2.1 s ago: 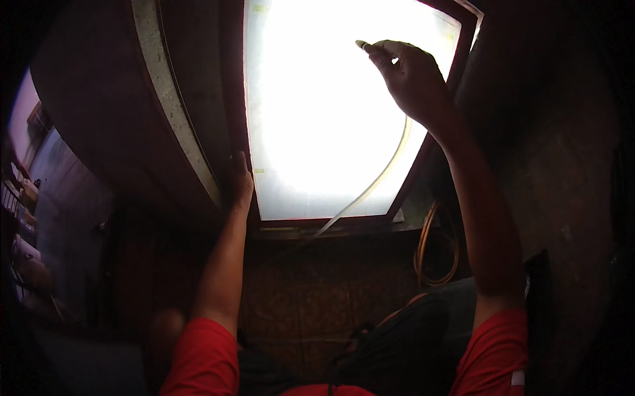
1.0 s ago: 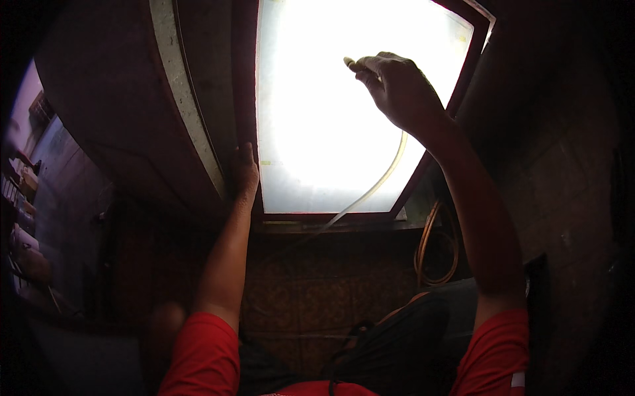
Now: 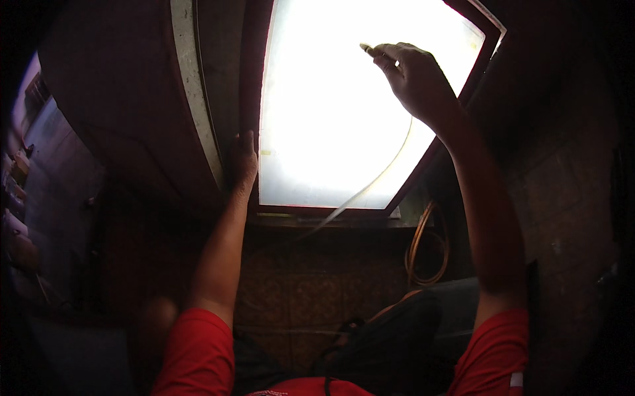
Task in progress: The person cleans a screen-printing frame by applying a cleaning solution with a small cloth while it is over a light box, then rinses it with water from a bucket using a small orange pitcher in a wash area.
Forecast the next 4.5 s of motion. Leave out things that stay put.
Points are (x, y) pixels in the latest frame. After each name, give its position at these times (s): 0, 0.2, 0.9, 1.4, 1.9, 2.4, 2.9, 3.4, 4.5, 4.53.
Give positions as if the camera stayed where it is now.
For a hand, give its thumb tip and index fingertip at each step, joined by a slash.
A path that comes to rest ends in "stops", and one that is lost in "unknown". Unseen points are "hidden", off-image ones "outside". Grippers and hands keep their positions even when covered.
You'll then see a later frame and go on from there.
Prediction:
red-edged screen-printing frame with white mesh: (357, 94) (353, 93) (350, 95) (350, 95) (348, 95) (341, 85) (347, 87) (350, 91) (359, 98) (361, 99)
clear hose with spray nozzle: (372, 51) (364, 69) (364, 105) (371, 82) (383, 106) (400, 94) (404, 37) (404, 27) (465, 240) (465, 240)
left hand: (251, 137)/(244, 131) (252, 137)/(241, 131) (242, 130)/(239, 136) (243, 130)/(241, 138) (239, 131)/(239, 141) (237, 131)/(233, 140) (241, 133)/(237, 145) (252, 139)/(236, 136) outside outside
right hand: (377, 55)/(377, 54) (371, 69)/(370, 67) (370, 112)/(369, 109) (374, 90)/(373, 88) (387, 116)/(387, 107) (403, 109)/(403, 100) (414, 38)/(414, 49) (410, 27)/(410, 39) (469, 235)/(461, 240) (469, 236)/(462, 240)

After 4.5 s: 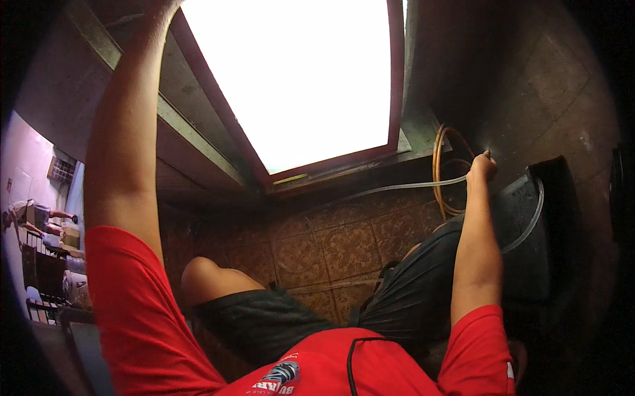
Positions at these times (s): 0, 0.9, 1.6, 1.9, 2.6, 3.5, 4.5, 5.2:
red-edged screen-printing frame with white mesh: (303, 59) (307, 78) (303, 80) (302, 75) (309, 74) (296, 65) (278, 193) (506, 151)
clear hose with spray nozzle: (486, 156) (371, 61) (348, 53) (344, 58) (488, 138) (484, 148) (491, 151) (493, 150)
left hand: outside (230, 58)/(209, 33) (246, 121)/(234, 97) (246, 125)/(233, 99) (228, 91)/(205, 83) (177, 57)/(185, 66) unknown
right hand: (488, 150)/(483, 157) (368, 63)/(378, 65) (345, 56)/(364, 57) (341, 61)/(360, 63) (488, 129)/(483, 136) (484, 141)/(475, 148) (490, 144)/(482, 152) (498, 146)/(490, 153)

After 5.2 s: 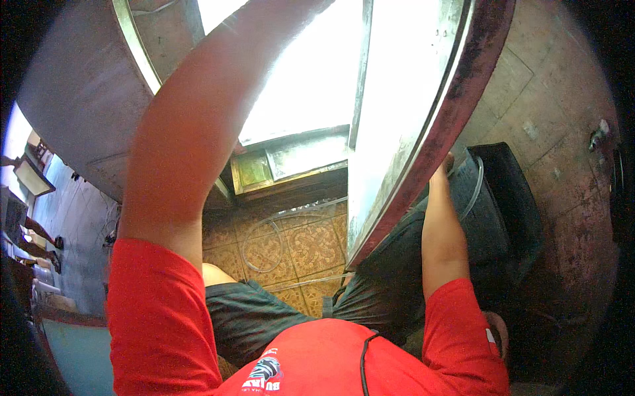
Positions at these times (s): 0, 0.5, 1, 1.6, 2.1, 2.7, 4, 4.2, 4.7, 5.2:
red-edged screen-printing frame with white mesh: (417, 99) (343, 85) (292, 81) (294, 60) (310, 71) (290, 59) (288, 63) (287, 67) (290, 65) (299, 64)
clear hose with spray nozzle: (438, 148) (439, 146) (441, 143) (422, 143) (423, 143) (418, 139) (263, 45) (264, 42) (286, 54) (293, 36)
right hand: (442, 142)/(436, 149) (439, 138)/(434, 145) (440, 136)/(435, 142) (421, 138)/(420, 145) (422, 137)/(421, 144) (416, 134)/(414, 140) (258, 40)/(265, 36) (260, 44)/(264, 40) (288, 60)/(293, 55) (293, 45)/(295, 38)

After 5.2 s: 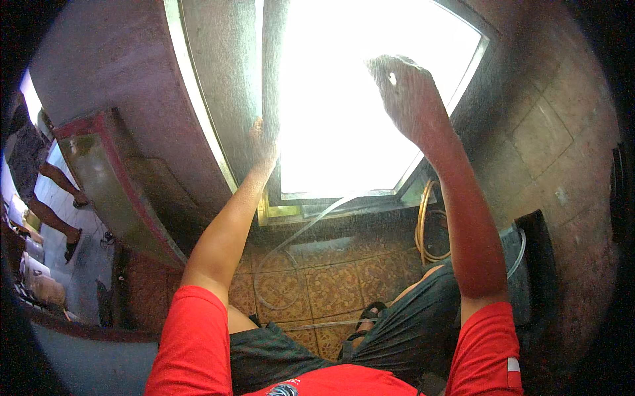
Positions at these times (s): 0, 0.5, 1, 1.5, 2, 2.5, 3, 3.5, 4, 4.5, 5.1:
clear hose with spray nozzle: (375, 66) (377, 65) (379, 70) (387, 71) (342, 82) (333, 122) (335, 151) (358, 131) (376, 114) (382, 102) (409, 81)
left hand: (279, 119)/(276, 125) (281, 123)/(274, 135) (283, 126)/(276, 137) (279, 128)/(273, 137) (273, 128)/(269, 136) (273, 125)/(270, 133) (275, 124)/(275, 131) (274, 125)/(273, 131) (274, 126)/(272, 132) (271, 127)/(267, 131) (269, 125)/(265, 133)
right hand: (375, 78)/(375, 69) (377, 74)/(377, 66) (380, 79)/(379, 73) (390, 77)/(390, 70) (345, 90)/(345, 81) (338, 129)/(336, 120) (340, 159)/(339, 152) (360, 141)/(360, 133) (373, 133)/(378, 127) (387, 107)/(388, 99) (411, 81)/(413, 76)

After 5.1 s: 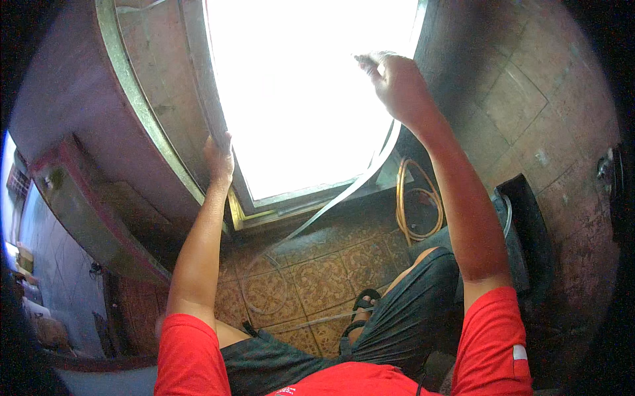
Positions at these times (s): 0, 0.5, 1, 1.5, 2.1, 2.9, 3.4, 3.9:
red-edged screen-printing frame with white mesh: (308, 84) (302, 79) (303, 82) (300, 79) (293, 81) (292, 95) (283, 98) (286, 101)
clear hose with spray nozzle: (365, 62) (361, 31) (375, 78) (379, 85) (370, 112) (365, 143) (351, 153) (360, 150)
left hand: (228, 130)/(226, 138) (228, 131)/(224, 140) (224, 134)/(222, 142) (224, 132)/(217, 137) (218, 133)/(216, 138) (210, 129)/(208, 144) (207, 129)/(203, 133) (213, 125)/(198, 134)
right hand: (367, 63)/(369, 57) (372, 33)/(376, 24) (375, 79)/(375, 77) (381, 89)/(381, 84) (372, 114)/(370, 110) (367, 144)/(365, 138) (352, 161)/(354, 157) (358, 157)/(365, 157)

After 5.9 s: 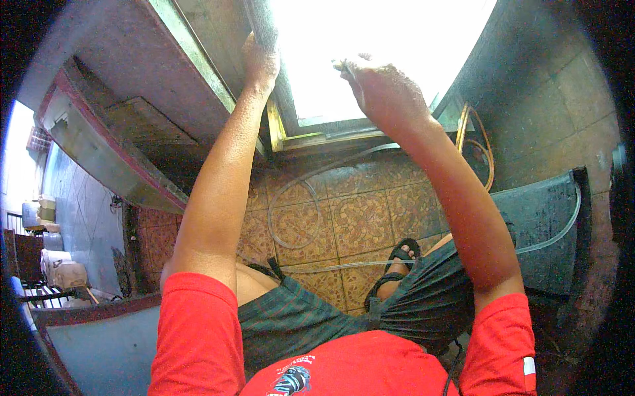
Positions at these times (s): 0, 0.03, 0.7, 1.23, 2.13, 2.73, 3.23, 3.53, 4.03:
clear hose with spray nozzle: (343, 67) (342, 61) (344, 73) (351, 64) (338, 67) (348, 66) (362, 65) (356, 66) (350, 59)
right hand: (349, 80)/(344, 72) (350, 79)/(346, 70) (351, 78)/(346, 69) (355, 76)/(354, 69) (341, 74)/(337, 67) (348, 78)/(344, 74) (361, 77)/(356, 69) (363, 73)/(356, 66) (348, 67)/(343, 59)

